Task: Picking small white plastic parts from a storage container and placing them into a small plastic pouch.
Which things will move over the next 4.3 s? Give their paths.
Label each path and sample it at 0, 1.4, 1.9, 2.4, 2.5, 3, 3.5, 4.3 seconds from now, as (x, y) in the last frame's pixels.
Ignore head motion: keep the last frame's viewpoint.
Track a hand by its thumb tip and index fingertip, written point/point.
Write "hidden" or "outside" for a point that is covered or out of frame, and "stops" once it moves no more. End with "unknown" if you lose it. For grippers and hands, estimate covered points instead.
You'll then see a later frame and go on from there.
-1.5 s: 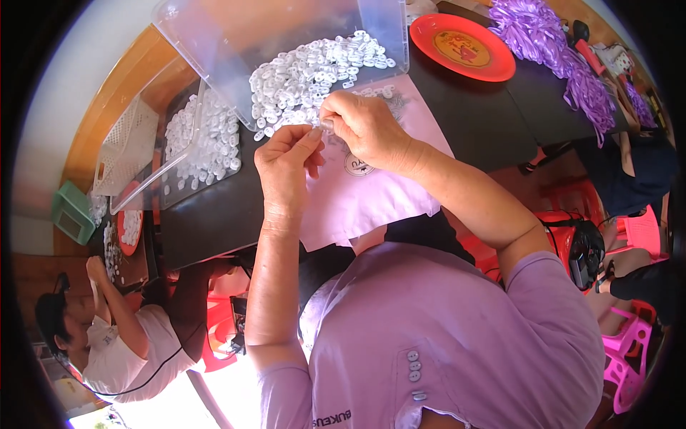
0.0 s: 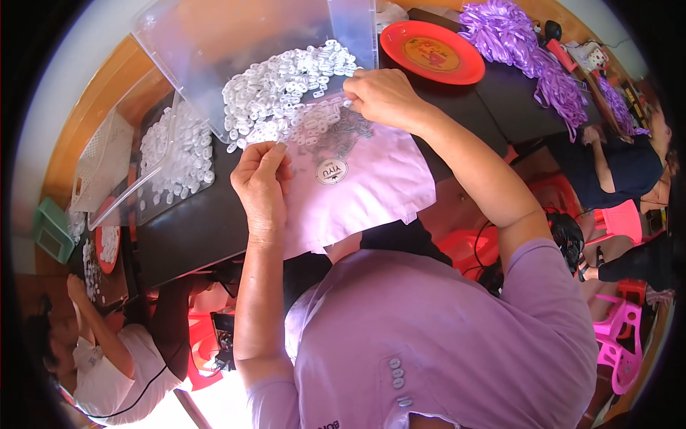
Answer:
small white plastic insert: hidden (288, 143) (293, 152) (295, 152) (294, 152) (298, 157) (297, 160) (303, 161)
white oval two-hole plastic shell: (348, 103) (291, 135) (294, 147) (296, 148) (294, 148) (298, 155) (297, 158) (302, 158)
left hand: (278, 146)/(281, 151) (292, 149)/(284, 133) (306, 157)/(289, 138) (313, 158)/(293, 141) (312, 158)/(292, 142) (312, 164)/(296, 145) (308, 164)/(295, 149) (324, 165)/(301, 151)
right hand: (353, 103)/(358, 97) (298, 138)/(302, 141) (298, 140)/(303, 149) (299, 142)/(307, 155) (299, 143)/(308, 156) (300, 152)/(311, 159) (299, 151)/(307, 155) (304, 145)/(314, 158)

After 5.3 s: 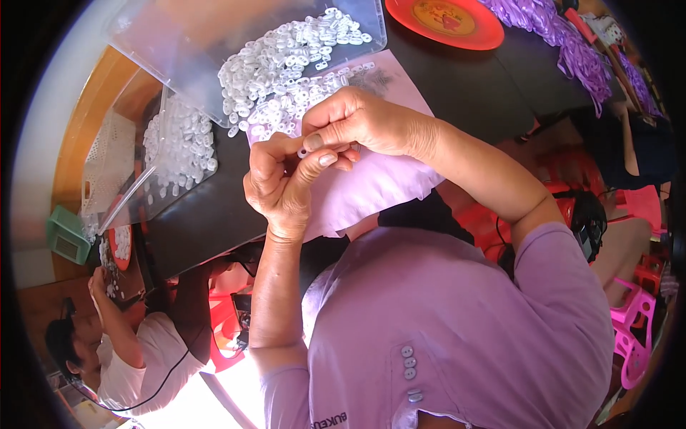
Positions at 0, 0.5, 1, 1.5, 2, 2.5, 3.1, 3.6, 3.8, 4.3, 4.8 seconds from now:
left hand: (334, 153)/(301, 145) (172, 123)/(165, 123) (300, 149)/(294, 150) (297, 150)/(297, 147) (284, 124)/(292, 128) (314, 147)/(309, 144) (301, 127)/(300, 129) (301, 104)/(304, 111) (315, 113)/(310, 111) (320, 117)/(314, 115) (321, 124)/(321, 124)
right hand: (307, 144)/(318, 159) (326, 72)/(328, 89) (309, 99)/(314, 109) (310, 100)/(316, 106) (314, 119)/(308, 111) (317, 103)/(316, 99) (318, 104)/(309, 97) (316, 104)/(314, 100) (323, 89)/(322, 87) (325, 86)/(328, 84) (315, 109)/(318, 112)

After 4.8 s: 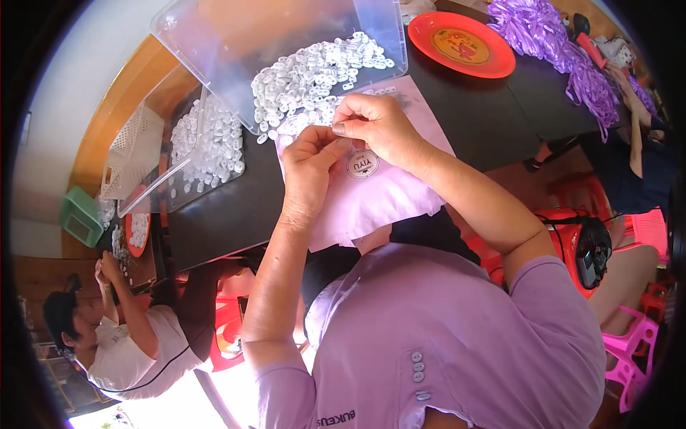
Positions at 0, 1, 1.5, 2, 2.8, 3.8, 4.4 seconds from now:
left hand: (342, 140)/(341, 141) (324, 130)/(328, 133) (326, 133)/(328, 136) unknown
right hand: (337, 127)/(340, 130) (342, 122)/(339, 119) (343, 123)/(339, 118) (343, 123)/(338, 121) (342, 130)/(342, 128) (345, 126)/(340, 123) (348, 136)/(343, 132)

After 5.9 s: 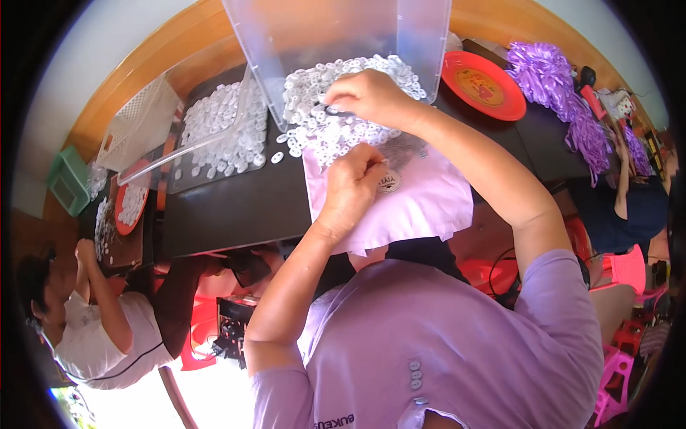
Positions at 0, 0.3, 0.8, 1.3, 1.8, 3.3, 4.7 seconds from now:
left hand: (381, 169)/(379, 165) (389, 172)/(389, 164) (388, 170)/(388, 165) (389, 168)/(389, 165) (392, 164)/(389, 160) (390, 160)/(394, 150) (355, 142)/(356, 147)
right hand: (337, 107)/(331, 103) (292, 153)/(295, 143) (313, 124)/(313, 121) (307, 156)/(292, 140) (322, 122)/(317, 120) (291, 166)/(290, 162) (370, 128)/(368, 127)

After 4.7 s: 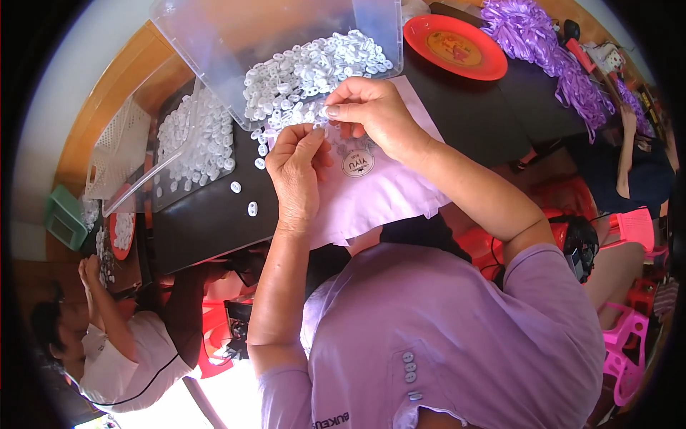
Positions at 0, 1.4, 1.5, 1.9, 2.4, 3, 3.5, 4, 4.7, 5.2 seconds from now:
small white plastic insert: (319, 128) hidden hidden hidden (322, 130) (324, 129) (326, 129) (324, 130) (331, 141) (330, 144)
white oval two-hole plastic shell: (325, 112) hidden hidden (329, 115) (330, 116) (326, 123) (327, 121) (325, 126) (331, 137) (329, 141)
right hand: (330, 110)/(328, 110) (329, 123)/(325, 125) (329, 125)/(327, 129) (338, 112)/(334, 116) (340, 123)/(323, 115) (334, 124)/(318, 119) (336, 124)/(325, 115) (332, 121)/(328, 127) (332, 127)/(340, 140) (332, 132)/(340, 147)

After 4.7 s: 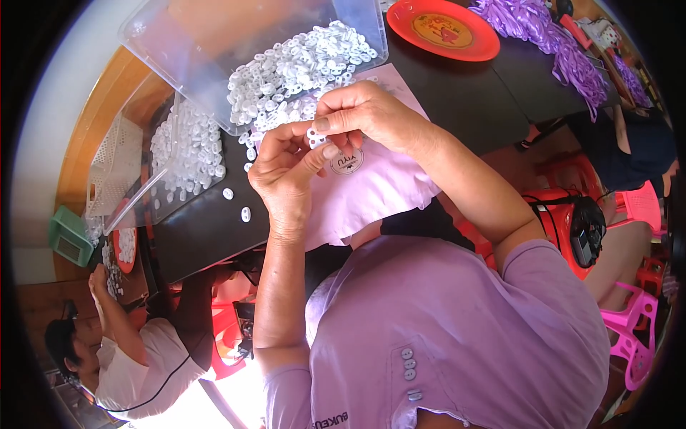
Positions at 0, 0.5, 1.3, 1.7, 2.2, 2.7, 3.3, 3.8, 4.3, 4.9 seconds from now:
small white plastic insert: (316, 139) (315, 143) (321, 147) (319, 153) (292, 152) hidden hidden hidden hidden hidden
white oval two-hole plastic shell: (315, 135) (313, 140) (320, 145) (318, 151) (292, 150) hidden hidden hidden hidden hidden
left hand: (332, 146)/(310, 127) (331, 146)/(310, 132) (337, 152)/(314, 138) (335, 155)/(311, 146) (298, 153)/(272, 144) (216, 154)/(212, 152) (288, 160)/(290, 162) (307, 142)/(319, 148) (245, 211)/(220, 213) (274, 159)/(272, 154)
right hand: (315, 125)/(325, 137) (316, 131)/(327, 145) (320, 135)/(331, 150) (317, 141)/(331, 156) (325, 107)/(330, 127) (338, 95)/(342, 115) (326, 124)/(328, 128) (331, 141)/(322, 139) (332, 128)/(336, 124) (330, 135)/(337, 131)

